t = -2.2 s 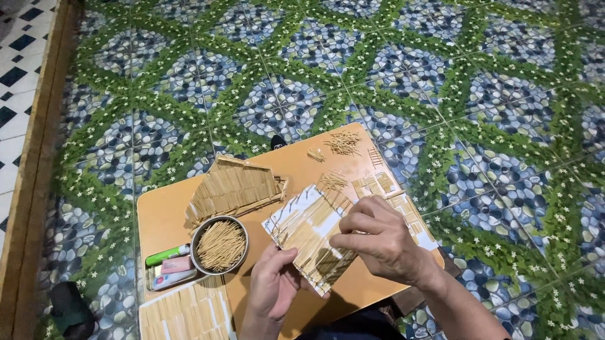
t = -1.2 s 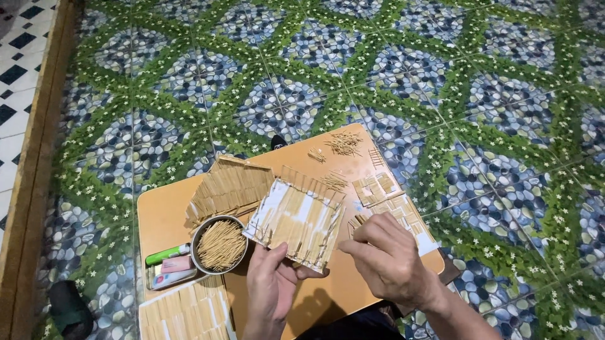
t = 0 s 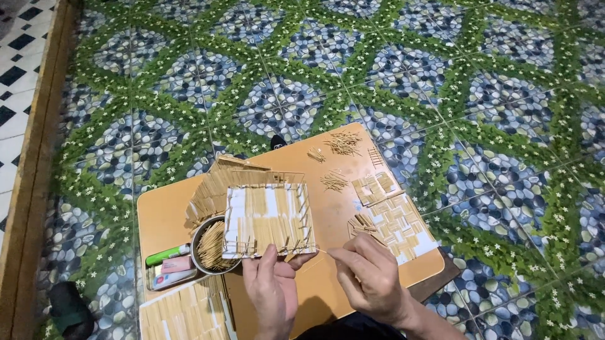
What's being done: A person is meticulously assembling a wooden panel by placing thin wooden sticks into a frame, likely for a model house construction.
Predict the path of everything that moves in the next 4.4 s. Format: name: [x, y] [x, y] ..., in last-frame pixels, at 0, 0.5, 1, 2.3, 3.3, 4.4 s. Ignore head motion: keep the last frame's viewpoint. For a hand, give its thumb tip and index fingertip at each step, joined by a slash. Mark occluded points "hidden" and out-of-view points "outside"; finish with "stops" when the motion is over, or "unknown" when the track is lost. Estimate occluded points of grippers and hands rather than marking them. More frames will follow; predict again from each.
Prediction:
thin wooden stick: [321, 250] [317, 249] [312, 249] [307, 245] stops
left hand: [271, 252]/[269, 251] [271, 252]/[263, 237] [266, 254]/[263, 251] [276, 252]/[271, 233] [275, 250]/[267, 227] [274, 246]/[272, 250]
right hand: [338, 263]/[330, 253] [335, 263]/[326, 255] [327, 266]/[318, 253] [322, 248]/[318, 247] [319, 250]/[315, 247] [316, 254]/[318, 247]

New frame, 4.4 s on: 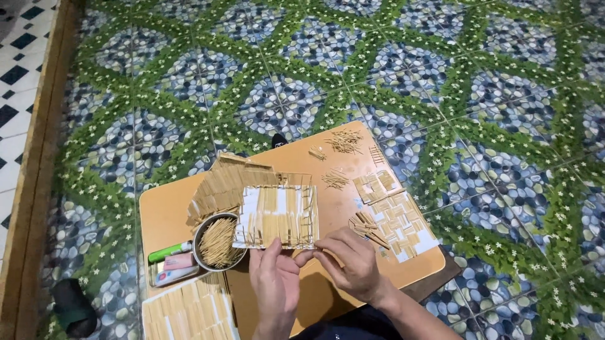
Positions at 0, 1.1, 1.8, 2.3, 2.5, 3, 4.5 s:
left hand: [274, 244]/[272, 247] [281, 248]/[276, 244] [282, 243]/[275, 225] [282, 245]/[275, 226] [284, 245]/[274, 225] [286, 248]/[275, 231] [280, 248]/[272, 237]

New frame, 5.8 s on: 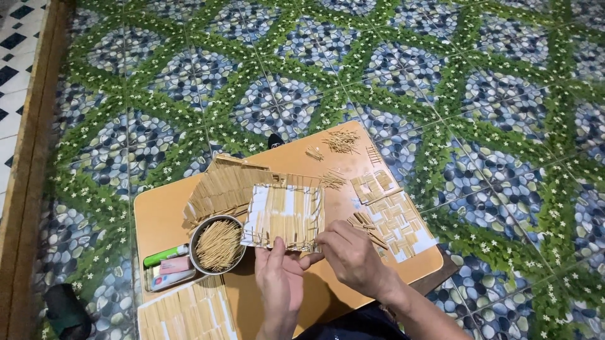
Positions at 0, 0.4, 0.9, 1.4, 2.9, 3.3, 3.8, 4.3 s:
square stick panel with railing: [284, 215] [285, 212] [286, 214] [297, 221] [300, 233] stops
metal bowl of toothpicks: [217, 245] [217, 245] [217, 245] [217, 245] [217, 245] [220, 241] [202, 235] [163, 210]
gable-shaped stick model piece: [229, 189] [229, 189] [229, 189] [237, 179] [259, 176] stops
left hand: [279, 243]/[273, 228] [281, 234]/[280, 223] [283, 234]/[287, 234] [294, 241]/[295, 245] [205, 190]/[204, 183] [209, 235]/[205, 231] [178, 236]/[181, 234] [139, 221]/[139, 223]
right hand: [322, 242]/[318, 241] [319, 233]/[315, 233] [316, 227]/[315, 225] [268, 170]/[271, 151] [299, 157]/[301, 153] [305, 181]/[304, 178] [316, 202]/[317, 195] [326, 217]/[327, 205]

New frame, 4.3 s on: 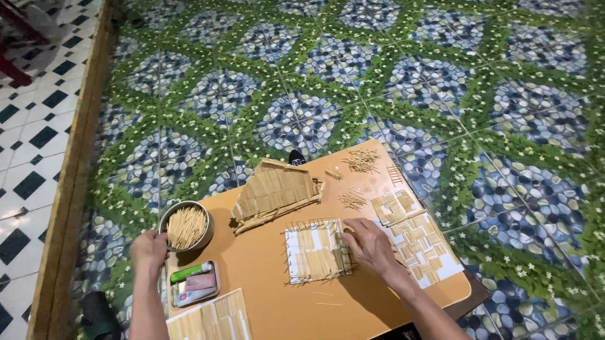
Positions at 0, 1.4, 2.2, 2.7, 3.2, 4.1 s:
square stick panel with railing: [318, 251] [300, 254] stops
left hand: [164, 236]/[165, 238] [286, 295]/[273, 269] [284, 289]/[270, 266] [285, 290]/[270, 266] [276, 288]/[265, 269] [310, 300]/[311, 297]
right hand: [345, 235]/[345, 223] [340, 272]/[333, 258] [319, 272]/[317, 260] [321, 269]/[322, 266] [332, 297]/[332, 294] [335, 294]/[336, 297]

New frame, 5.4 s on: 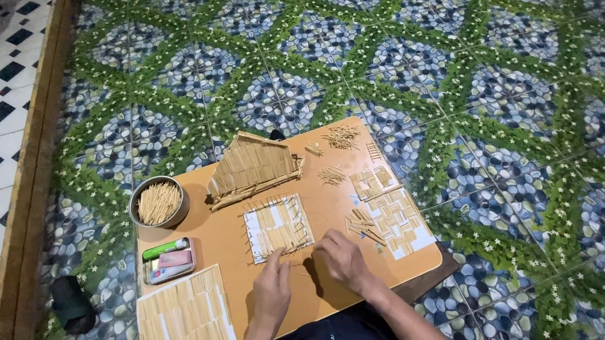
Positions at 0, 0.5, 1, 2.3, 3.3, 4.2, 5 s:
thin wooden stick: [303, 276] hidden hidden [308, 276] [302, 242] [296, 244] hidden
left hand: [287, 265]/[285, 251] [294, 256]/[289, 238] [293, 258]/[288, 241] [301, 282]/[304, 282] [289, 256]/[286, 246] [285, 251]/[285, 248] [249, 262]/[234, 252]
right hand: [318, 251]/[316, 249] [312, 239]/[308, 239] [316, 237]/[313, 237] [311, 278]/[308, 276] [314, 238]/[311, 236] [309, 238]/[307, 238] [303, 242]/[302, 241]

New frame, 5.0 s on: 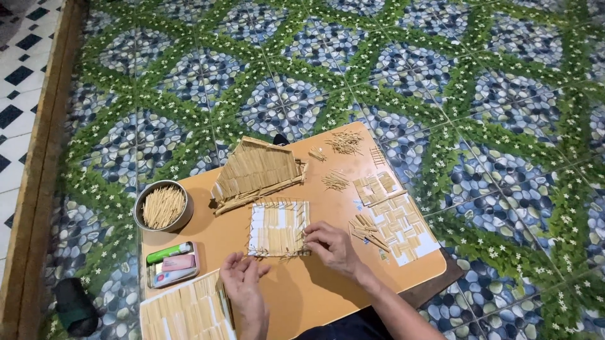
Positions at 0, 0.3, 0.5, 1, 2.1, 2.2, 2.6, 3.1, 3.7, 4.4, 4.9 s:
left hand: [252, 265]/[238, 255] [251, 267]/[229, 254] [249, 267]/[229, 255] [252, 251]/[273, 231] [267, 249]/[283, 235] [268, 249]/[282, 234] [272, 257]/[293, 255] [280, 264]/[282, 250] [282, 258]/[283, 252] [284, 257]/[289, 245] [280, 260]/[288, 247]
right hand: [307, 246]/[306, 245] [301, 250]/[297, 251] [299, 250]/[295, 252] [301, 245]/[295, 247] [307, 258]/[305, 254] [309, 258]/[304, 258] [307, 258]/[307, 258] stops

